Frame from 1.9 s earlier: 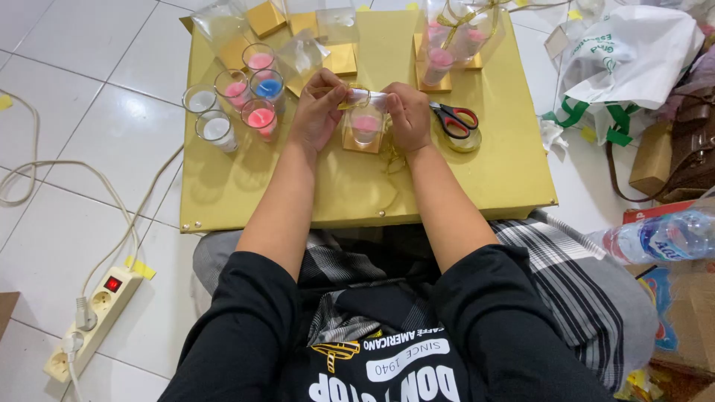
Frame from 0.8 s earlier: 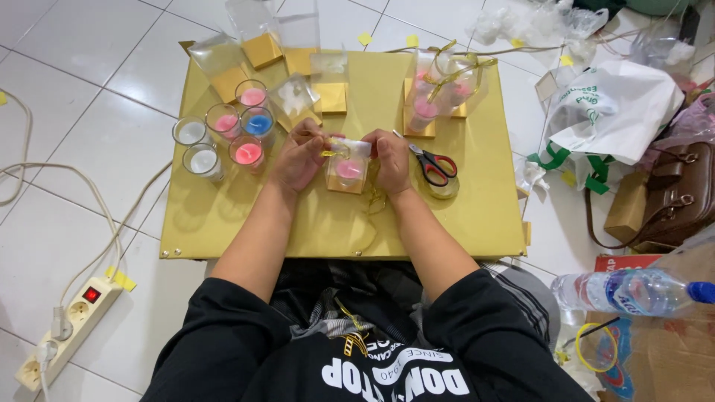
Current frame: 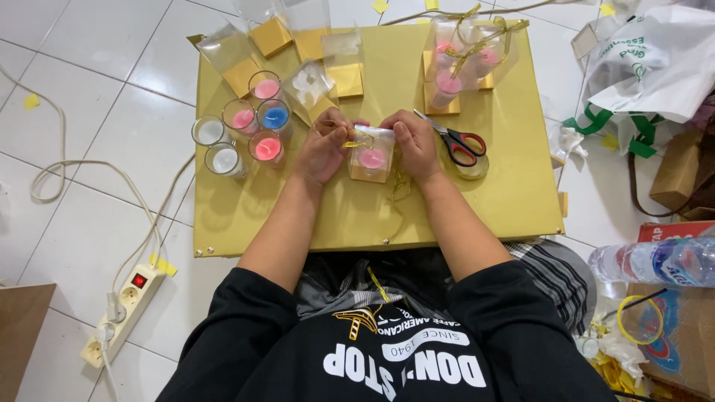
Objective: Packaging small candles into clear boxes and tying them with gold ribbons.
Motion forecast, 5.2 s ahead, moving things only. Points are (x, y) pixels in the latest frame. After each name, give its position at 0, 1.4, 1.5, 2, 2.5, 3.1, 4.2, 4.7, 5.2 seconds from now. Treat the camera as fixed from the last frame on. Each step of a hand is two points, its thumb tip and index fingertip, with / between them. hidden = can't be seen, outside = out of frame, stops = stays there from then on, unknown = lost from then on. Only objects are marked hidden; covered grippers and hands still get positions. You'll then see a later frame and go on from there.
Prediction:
gold ribbon: (357, 140) (370, 121) (372, 118) (364, 106) (380, 111) (378, 104) (376, 95) stops
left hand: (345, 131)/(342, 126) (376, 111)/(359, 107) (377, 107)/(361, 101) (355, 84)/(342, 82) (383, 94)/(375, 95) (381, 87)/(372, 87) (379, 96)/(367, 81) (372, 91)/(371, 77) (369, 88)/(365, 76)
right hand: (397, 124)/(380, 130) (376, 98)/(376, 91) (382, 94)/(383, 88) (390, 139)/(364, 96) (401, 150)/(369, 100) (394, 112)/(376, 69) (383, 66)/(389, 61) (382, 65)/(396, 37) (386, 91)/(374, 68)

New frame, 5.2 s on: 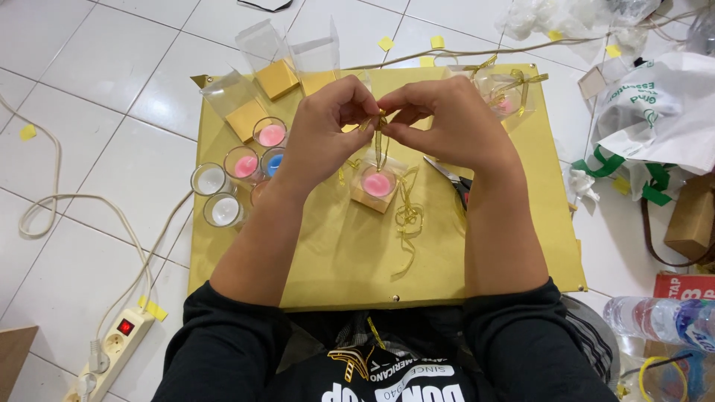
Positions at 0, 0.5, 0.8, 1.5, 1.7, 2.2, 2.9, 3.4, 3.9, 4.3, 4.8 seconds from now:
clear gift box with pink candle and gold base: (377, 185) (377, 185) (377, 185) (377, 185) (377, 185) (387, 168) stops
gold ribbon: (380, 134) (383, 138) (387, 136) (385, 131) (386, 146) (395, 147) (398, 141) (391, 145) (392, 137) (389, 156) (409, 147)
left hand: (374, 129)/(371, 118) (374, 130)/(377, 120) (377, 128)/(382, 119) (359, 136)/(364, 125) (336, 147)/(348, 138) (331, 172)/(339, 171) (370, 170)/(391, 140) (376, 162)/(373, 159) (370, 166)/(357, 135) (387, 171)/(367, 152) (376, 163)/(384, 146)
right hand: (393, 133)/(380, 109) (398, 125)/(391, 114) (406, 141)/(393, 133) (410, 114)/(410, 109) (442, 114)/(442, 110) (458, 100)/(460, 95) (436, 136)/(422, 89) (410, 146)/(408, 129) (417, 130)/(403, 119) (397, 155)/(396, 152) (402, 155)/(398, 150)

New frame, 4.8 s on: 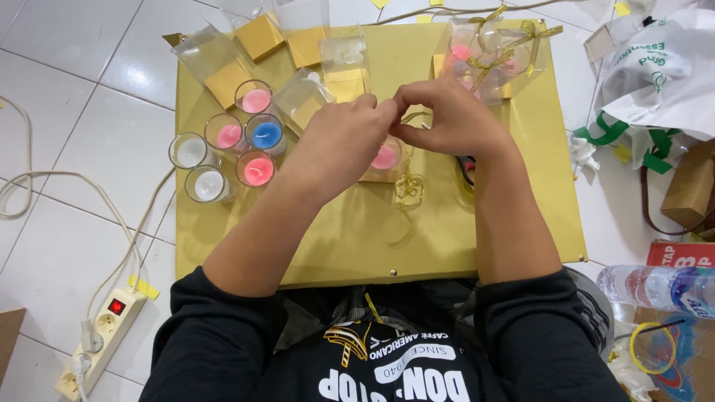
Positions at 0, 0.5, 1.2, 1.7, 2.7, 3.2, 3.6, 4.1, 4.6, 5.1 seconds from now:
gold ribbon: (407, 122) (389, 130) (386, 132) (384, 129) (380, 127) stops
left hand: (370, 140)/(379, 121) (355, 130)/(361, 132) (353, 133)/(349, 135) (357, 136)/(354, 135) (368, 129)/(362, 131) (366, 125)/(359, 131) (364, 126)/(356, 133) (361, 119)/(361, 122) (365, 119)/(353, 134) (358, 124)/(349, 138)

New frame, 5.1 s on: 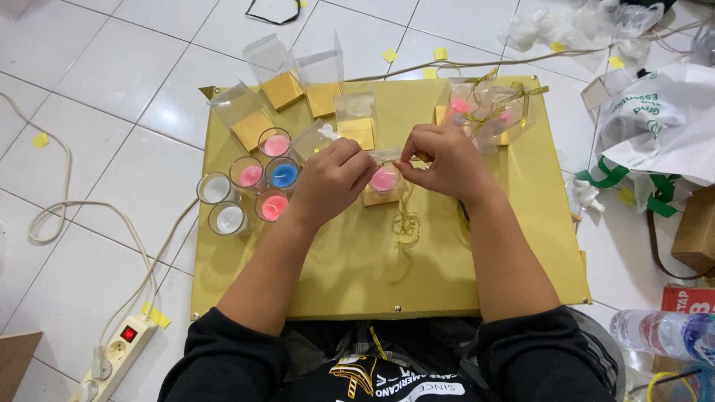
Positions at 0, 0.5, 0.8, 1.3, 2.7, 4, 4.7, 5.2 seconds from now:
left hand: (369, 161)/(361, 172) (373, 166)/(365, 169) (376, 171)/(375, 171) (379, 173)/(374, 174) (380, 173)/(366, 185) (380, 167)/(382, 172) (383, 170)/(388, 176) (387, 165)/(381, 175)
right hand: (403, 165)/(408, 162) (395, 166)/(397, 166) (377, 174)/(389, 173) (380, 166)/(396, 168) (393, 150)/(405, 153) (396, 164)/(394, 161) (400, 155)/(397, 154) (394, 157)/(393, 152)

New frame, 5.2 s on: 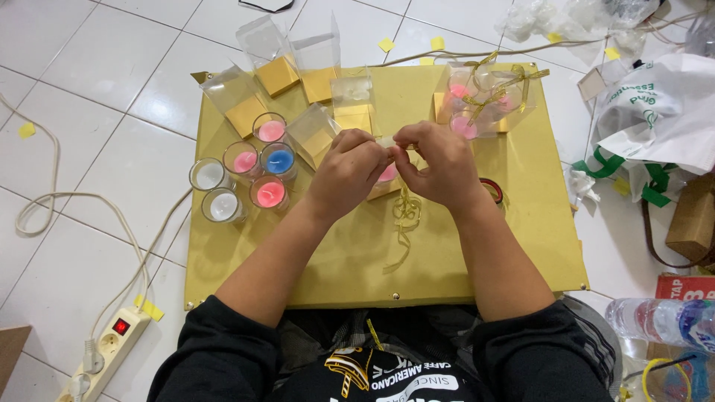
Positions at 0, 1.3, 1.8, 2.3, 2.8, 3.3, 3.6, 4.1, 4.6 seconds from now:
gold ribbon: (393, 153) (386, 154) (379, 151) (381, 163) (384, 163) (386, 165) (387, 162) stops
right hand: (397, 143)/(396, 138) (394, 153)/(383, 143) (384, 154)/(385, 150) (388, 145)/(387, 143) (387, 146)/(388, 145) (387, 150)/(391, 152) (386, 156)/(393, 150) (391, 152)/(391, 146) (391, 152)/(392, 149)

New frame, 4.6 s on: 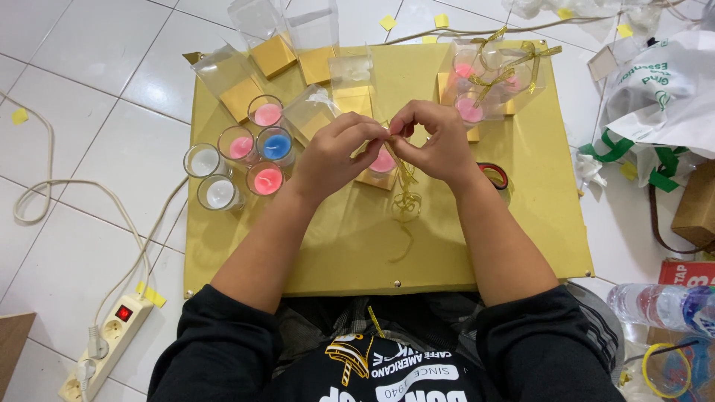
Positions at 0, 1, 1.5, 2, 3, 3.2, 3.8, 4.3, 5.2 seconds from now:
left hand: (379, 135)/(385, 138) (376, 132)/(383, 138) (378, 140)/(383, 145) (370, 139)/(363, 141) (389, 153)/(380, 124) (394, 142)/(385, 129) (390, 141)/(392, 137) stops
right hand: (390, 138)/(391, 135) (389, 134)/(388, 132) (389, 136)/(392, 139) (402, 137)/(403, 148) (406, 137)/(405, 122) (402, 153)/(400, 128) (406, 139)/(403, 123) (399, 137)/(397, 135) (409, 143)/(411, 148)

